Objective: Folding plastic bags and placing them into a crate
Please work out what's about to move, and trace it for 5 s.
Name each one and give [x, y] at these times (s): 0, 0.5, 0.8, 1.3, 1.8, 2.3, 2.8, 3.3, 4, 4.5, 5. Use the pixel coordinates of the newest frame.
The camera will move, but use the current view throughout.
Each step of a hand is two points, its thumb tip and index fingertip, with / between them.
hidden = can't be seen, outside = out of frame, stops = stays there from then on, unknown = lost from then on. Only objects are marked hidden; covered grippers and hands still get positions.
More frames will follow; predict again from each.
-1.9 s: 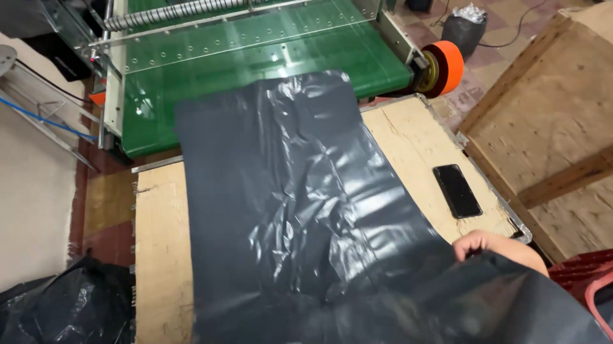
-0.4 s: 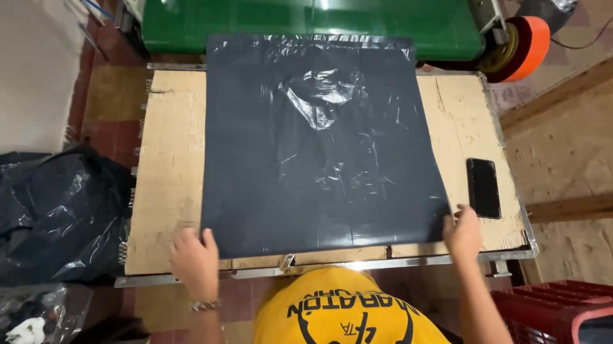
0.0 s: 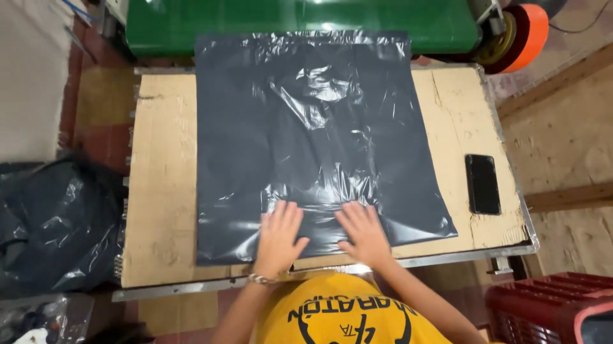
dark gray plastic bag: [316, 148] [317, 153] [317, 152] [317, 130] [313, 130] [318, 164] [325, 162] [317, 169] [315, 183] [319, 195] [324, 191]
left hand: [307, 235]/[300, 206] [307, 190]/[291, 160] [296, 145]/[275, 122] [314, 128]/[306, 123] [307, 89]/[304, 95] [200, 92]/[227, 103] [227, 97]/[210, 88] [236, 107]/[230, 95] [226, 226]/[227, 223] [329, 227]/[321, 201] [324, 184]/[306, 156]
right hand: [334, 241]/[334, 212] [330, 192]/[336, 164] [336, 146]/[345, 126] [357, 82]/[377, 69] [389, 51]/[397, 48] [418, 117]/[414, 112] [426, 101]/[418, 98] [392, 98]/[392, 87] [438, 202]/[435, 197] [335, 224]/[335, 197] [341, 180]/[355, 154]

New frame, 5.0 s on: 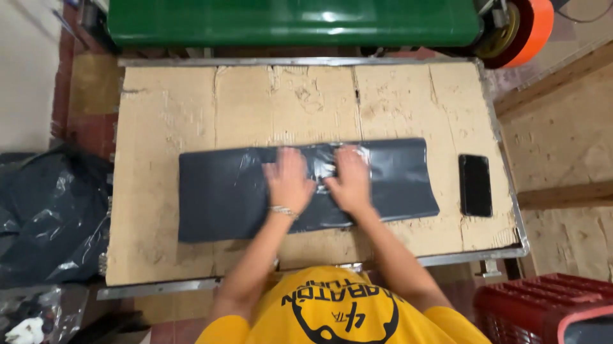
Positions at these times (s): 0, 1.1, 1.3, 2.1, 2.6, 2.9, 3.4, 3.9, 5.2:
dark gray plastic bag: [308, 189] [309, 200] [335, 215] [374, 198] [374, 199] [371, 198] [378, 196] [410, 229] outside
left hand: [309, 182]/[291, 152] [280, 263]/[271, 259] [320, 215]/[314, 220] [305, 196]/[303, 201] [301, 203]/[302, 202] [301, 204]/[301, 203] [312, 197]/[305, 198] [400, 204]/[398, 194] outside/[593, 329]
right hand: [326, 178]/[342, 151] [287, 266]/[287, 233] [309, 267]/[304, 254] [366, 253]/[366, 245] [417, 222]/[394, 219] [413, 196]/[413, 194] [339, 259]/[348, 220] [408, 249]/[437, 233] outside

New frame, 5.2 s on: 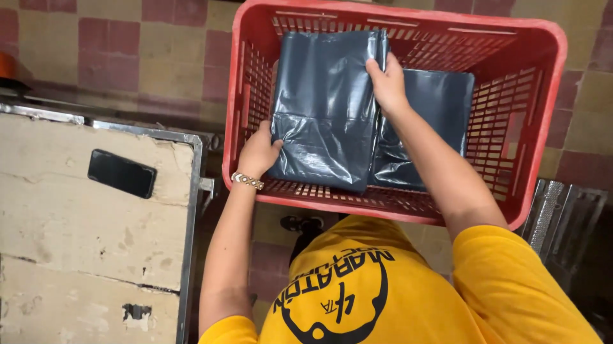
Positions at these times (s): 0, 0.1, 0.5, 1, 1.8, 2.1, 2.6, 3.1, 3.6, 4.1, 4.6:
dark gray plastic bag: [326, 108] [330, 109] [328, 116] [325, 121] [258, 184] [258, 184] hidden hidden hidden hidden hidden
left hand: [280, 142]/[271, 125] [287, 143]/[272, 126] [338, 171]/[315, 165] [338, 173]/[315, 165] [176, 317]/[172, 312] outside outside outside outside outside [9, 320]/[20, 317]
right hand: [370, 61]/[371, 58] [371, 64]/[379, 58] [304, 116]/[291, 84] [301, 120]/[288, 90] [126, 271]/[123, 266] [86, 327]/[80, 313] [95, 310]/[82, 289] [94, 310]/[82, 291] [94, 306]/[82, 290] [105, 295]/[88, 284] [97, 302]/[82, 289]

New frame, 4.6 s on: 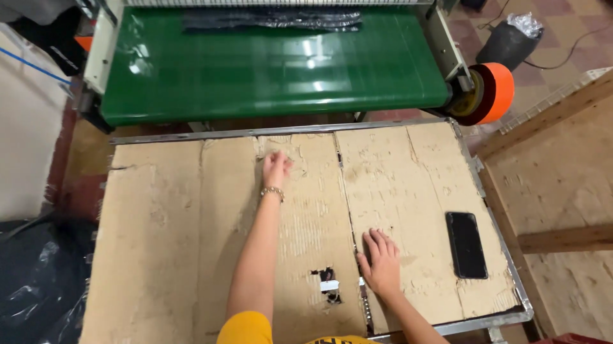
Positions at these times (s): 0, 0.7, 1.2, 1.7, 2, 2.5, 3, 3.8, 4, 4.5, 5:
dark gray plastic bag: [273, 19] [282, 107] [281, 225] [278, 192] [294, 184] [284, 187] [292, 226] [295, 215] [297, 213] [298, 208] [296, 231]
left hand: [282, 151]/[281, 156] [275, 160]/[273, 167] outside [216, 126]/[233, 103] [208, 213]/[194, 193] [167, 281]/[158, 286] [259, 335]/[244, 315] [269, 201]/[252, 178] [298, 191]/[293, 168] [280, 162]/[279, 152] [147, 172]/[175, 170]
right hand: [358, 254]/[365, 235] [393, 232]/[392, 225] [429, 237]/[421, 230] [432, 207]/[459, 174] [400, 209]/[409, 204] [419, 250]/[422, 248] [371, 311]/[376, 289] [333, 203]/[344, 181] [310, 194]/[315, 168] [373, 116]/[384, 112] [397, 184]/[392, 182]

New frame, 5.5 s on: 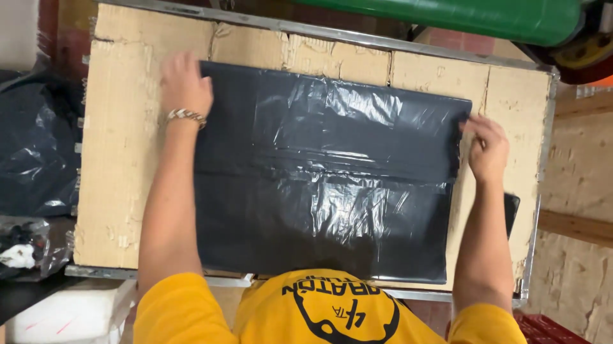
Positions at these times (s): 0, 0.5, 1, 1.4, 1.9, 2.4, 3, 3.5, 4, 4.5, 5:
dark gray plastic bag: [326, 172] [315, 175] [314, 178] [310, 183] [316, 189] [322, 181] [319, 183] [341, 230] [380, 208] stops
left hand: [207, 79]/[195, 55] [228, 79]/[224, 62] [176, 104]/[170, 111] [207, 220]/[200, 212] [272, 216]/[258, 186] [322, 179]/[312, 135] [236, 221]/[231, 195] [310, 223]/[305, 227] [307, 191]/[303, 190] [312, 193]/[307, 191] [311, 195]/[303, 193]
right hand: [478, 138]/[460, 124] [420, 110]/[430, 91] [514, 150]/[509, 150] [413, 244]/[416, 237] [345, 217]/[364, 185] [333, 167]/[363, 133] [318, 222]/[332, 187] [297, 287]/[296, 272] [375, 264]/[373, 254] [419, 263]/[398, 254] [406, 248]/[442, 229]

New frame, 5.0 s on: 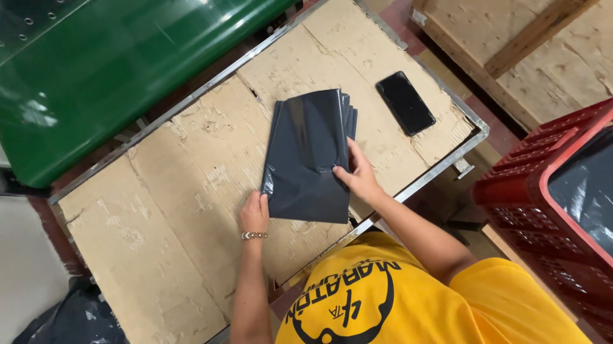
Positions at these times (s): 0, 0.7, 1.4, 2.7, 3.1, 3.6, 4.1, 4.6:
dark gray plastic bag: [308, 158] [305, 158] [318, 158] outside outside outside outside outside
left hand: [265, 194]/[261, 199] [260, 193]/[258, 195] [286, 143]/[274, 138] [595, 182]/[590, 164] outside/[581, 223] outside/[608, 241] [451, 278]/[444, 281] [329, 296]/[326, 300]
right hand: [333, 165]/[342, 132] [333, 156]/[351, 132] [347, 204]/[362, 169] outside outside [605, 186]/outside [564, 187]/[562, 182] [329, 202]/[328, 195]

